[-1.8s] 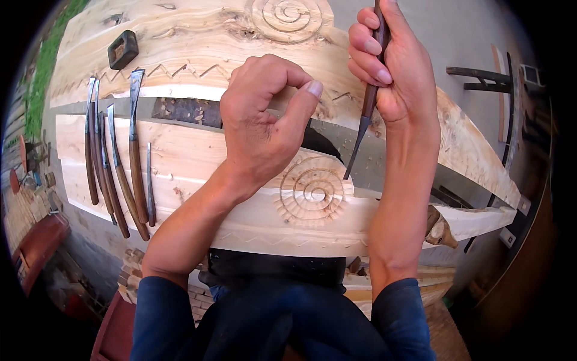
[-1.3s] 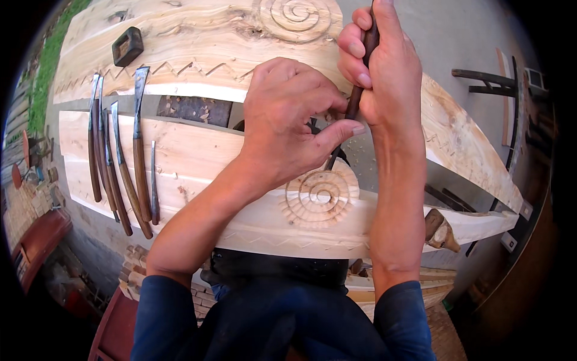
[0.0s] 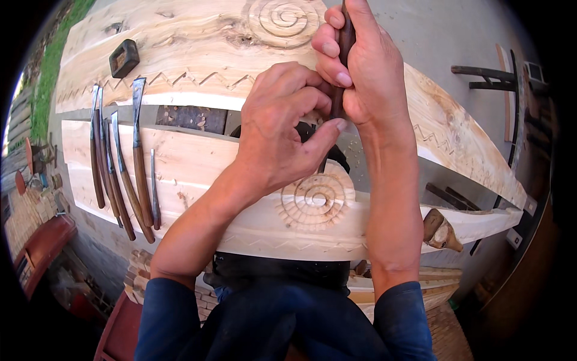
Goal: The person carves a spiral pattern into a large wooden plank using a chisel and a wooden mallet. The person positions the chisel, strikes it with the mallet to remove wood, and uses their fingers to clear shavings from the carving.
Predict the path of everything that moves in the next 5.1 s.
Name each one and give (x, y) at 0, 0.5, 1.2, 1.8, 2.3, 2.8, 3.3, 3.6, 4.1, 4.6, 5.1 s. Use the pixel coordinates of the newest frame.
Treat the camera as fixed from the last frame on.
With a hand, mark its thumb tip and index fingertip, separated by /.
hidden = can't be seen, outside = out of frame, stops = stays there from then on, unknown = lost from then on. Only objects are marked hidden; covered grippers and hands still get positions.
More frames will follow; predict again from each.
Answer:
chisel with dark wooden handle: (338, 95) (387, 105) (368, 106) (387, 109) (368, 108) (408, 126) (392, 123) (390, 122) (400, 129) (383, 122) (418, 172)
left hand: (333, 124)/(324, 115) (368, 130)/(365, 112) (354, 88)/(350, 86) (342, 67)/(335, 76) (363, 98)/(343, 96) (371, 135)/(366, 123) (364, 128)/(360, 119) (372, 105)/(360, 103) (363, 102)/(353, 102) (370, 106)/(354, 107) (360, 103)/(348, 105)
right hand: outside/(337, 23) (429, 27)/(411, 41) (411, 23)/(386, 42) (421, 25)/(403, 42) (408, 24)/(386, 41) (461, 71)/(442, 77) (448, 62)/(424, 70) (441, 59)/(419, 68) (447, 60)/(429, 70) (440, 57)/(417, 67) (488, 140)/(467, 147)

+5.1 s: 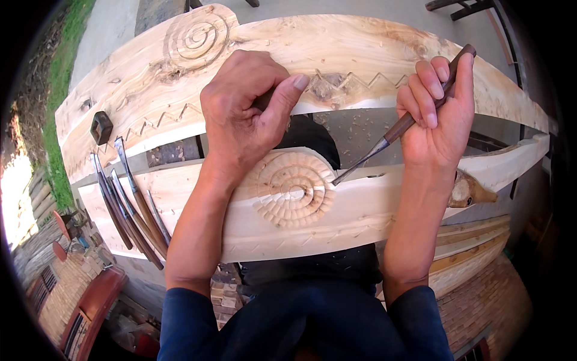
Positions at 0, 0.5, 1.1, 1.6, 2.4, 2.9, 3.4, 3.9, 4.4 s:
chisel with dark wooden handle: (400, 127) (399, 141) (414, 181) (406, 210) (412, 223) (409, 210) (409, 221) (401, 241) (392, 248)
left hand: (296, 80)/(285, 88) (303, 77)/(290, 88) (289, 79)/(284, 88) (416, 229)/(440, 199) (404, 231)/(416, 211) (415, 222)/(409, 208) (409, 232)/(418, 210) (402, 256)/(406, 232) (400, 268)/(393, 248)
right hand: (470, 56)/(447, 75) (476, 93)/(448, 105) (495, 155)/(472, 163) (492, 206)/(464, 223) (436, 241)/(435, 222) (436, 221)/(431, 203) (434, 235)/(433, 218) (420, 257)/(419, 240) (413, 266)/(414, 249)

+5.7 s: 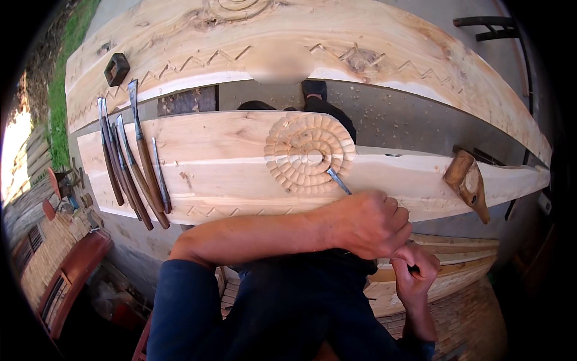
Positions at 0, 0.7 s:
right hand: (394, 253)/(398, 253) (396, 248)/(401, 236)

